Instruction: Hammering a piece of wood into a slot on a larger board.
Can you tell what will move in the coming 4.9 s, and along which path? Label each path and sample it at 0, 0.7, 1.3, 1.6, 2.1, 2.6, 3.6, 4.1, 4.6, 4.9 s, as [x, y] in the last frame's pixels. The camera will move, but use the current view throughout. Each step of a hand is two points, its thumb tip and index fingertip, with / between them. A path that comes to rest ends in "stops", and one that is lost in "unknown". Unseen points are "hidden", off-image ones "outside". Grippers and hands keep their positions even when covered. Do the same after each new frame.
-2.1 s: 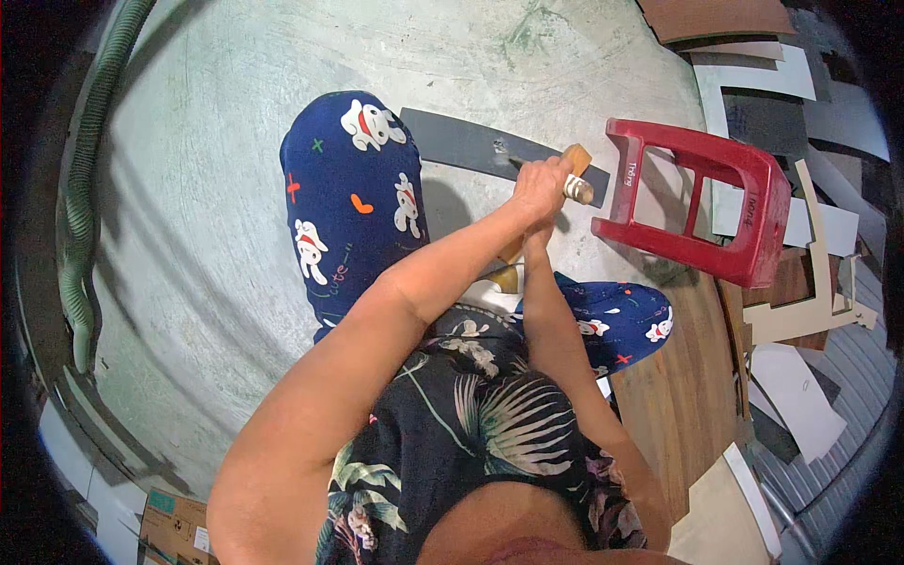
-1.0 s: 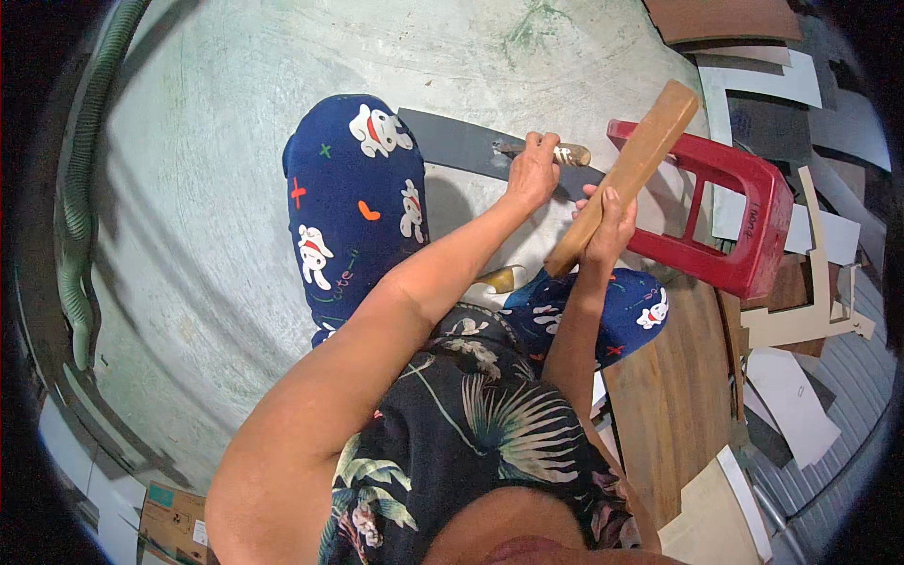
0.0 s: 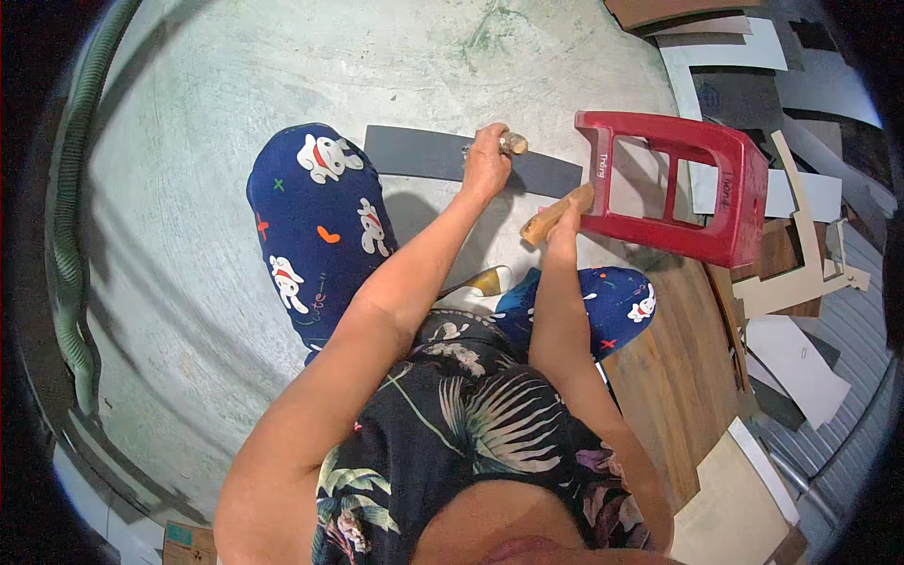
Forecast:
wooden-handled chisel: [503, 144] [512, 144] [506, 136] [509, 142] [494, 141] [493, 132] [479, 117] [472, 104] stops
long wooden block: [558, 213] [542, 189] [524, 161] [511, 161] [492, 163] [495, 160] [494, 162] [500, 156] [536, 127] [546, 127]
dark grey narrow board: [466, 157] [437, 145] stops
left hand: [501, 150]/[506, 128] [506, 153]/[512, 129] [505, 152]/[498, 126] [497, 155]/[491, 135] [492, 154]/[482, 136] [487, 147]/[481, 125] [479, 129]/[471, 103] [470, 117]/[463, 97] [469, 105]/[460, 92] [470, 106]/[460, 92]
right hand: [575, 194]/[567, 200] [552, 172]/[537, 180] [522, 156]/[522, 151] [501, 155]/[510, 146] [488, 156]/[490, 146] [486, 151]/[492, 148] [481, 162]/[493, 148] [491, 161]/[501, 143] [520, 167]/[543, 124] [534, 164]/[558, 128]

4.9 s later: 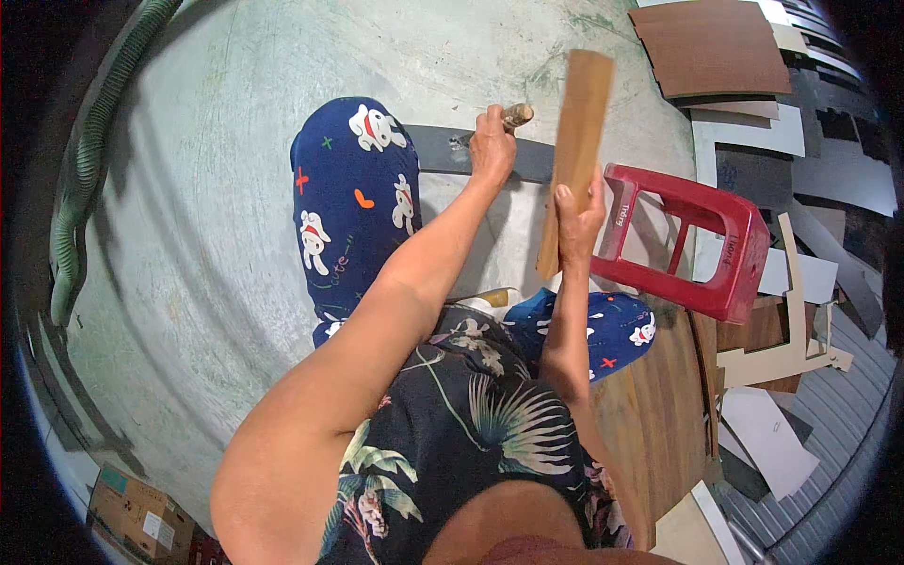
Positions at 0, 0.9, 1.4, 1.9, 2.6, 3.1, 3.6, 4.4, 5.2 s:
long wooden block: [575, 158] [588, 166] [595, 164] [587, 163] [602, 155] [592, 162] [582, 162] [567, 162] [593, 163]
right hand: [557, 189]/[584, 161] [567, 200]/[601, 170] [570, 198]/[603, 170] [564, 197]/[598, 168] [564, 183]/[594, 156] [568, 191]/[603, 158] [558, 196]/[594, 164] [552, 181]/[580, 153] [570, 194]/[603, 163]

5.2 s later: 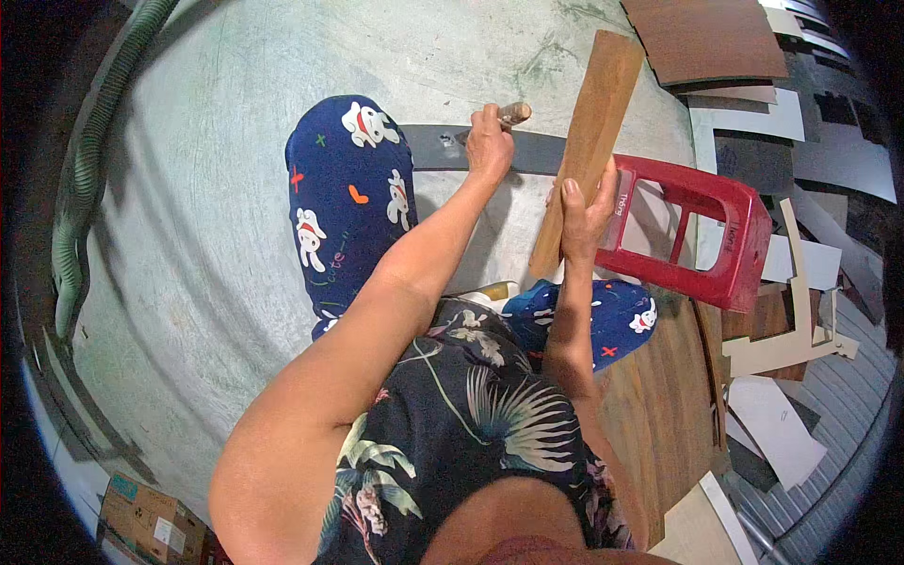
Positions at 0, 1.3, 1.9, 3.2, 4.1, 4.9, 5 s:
long wooden block: [586, 151] [553, 156] [539, 166] [565, 159] [572, 156] [543, 171] [546, 171]
right hand: [565, 182]/[597, 150] [536, 181]/[567, 149] [536, 177]/[566, 147] [544, 183]/[582, 151] [553, 180]/[586, 153] [530, 192]/[554, 164] [531, 192]/[555, 165]

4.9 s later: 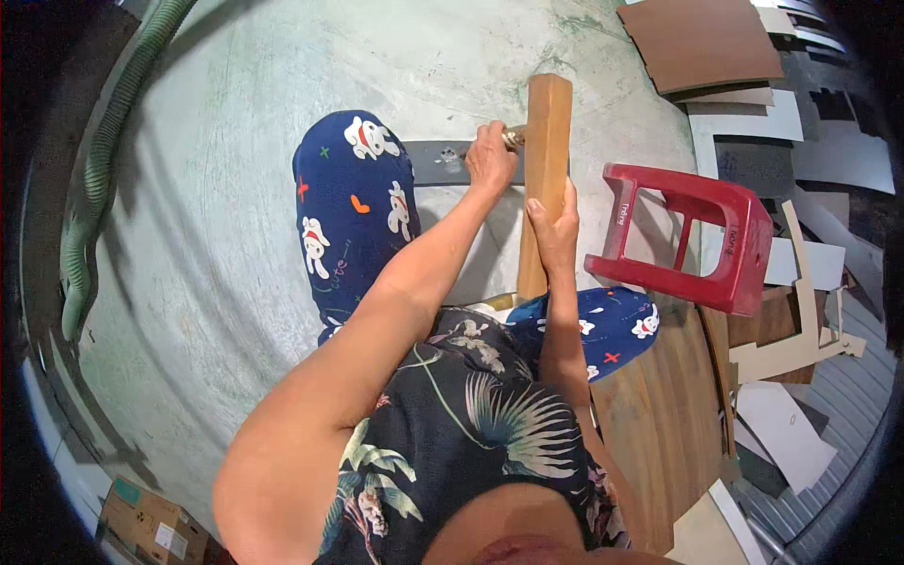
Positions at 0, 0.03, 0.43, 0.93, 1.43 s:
wooden-handled chisel: [507, 138] [510, 137] [514, 100] [273, 15] [297, 158]
long wooden block: [544, 181] [547, 181] [542, 200] [552, 192] [669, 192]
left hand: [508, 148]/[503, 129] [509, 147]/[503, 128] [517, 109]/[506, 89] [292, 20]/[270, 15] [304, 164]/[293, 159]
right hand: [531, 202]/[555, 174] [533, 202]/[556, 175] [551, 192]/[540, 192] [566, 187]/[546, 189] [693, 200]/[642, 186]

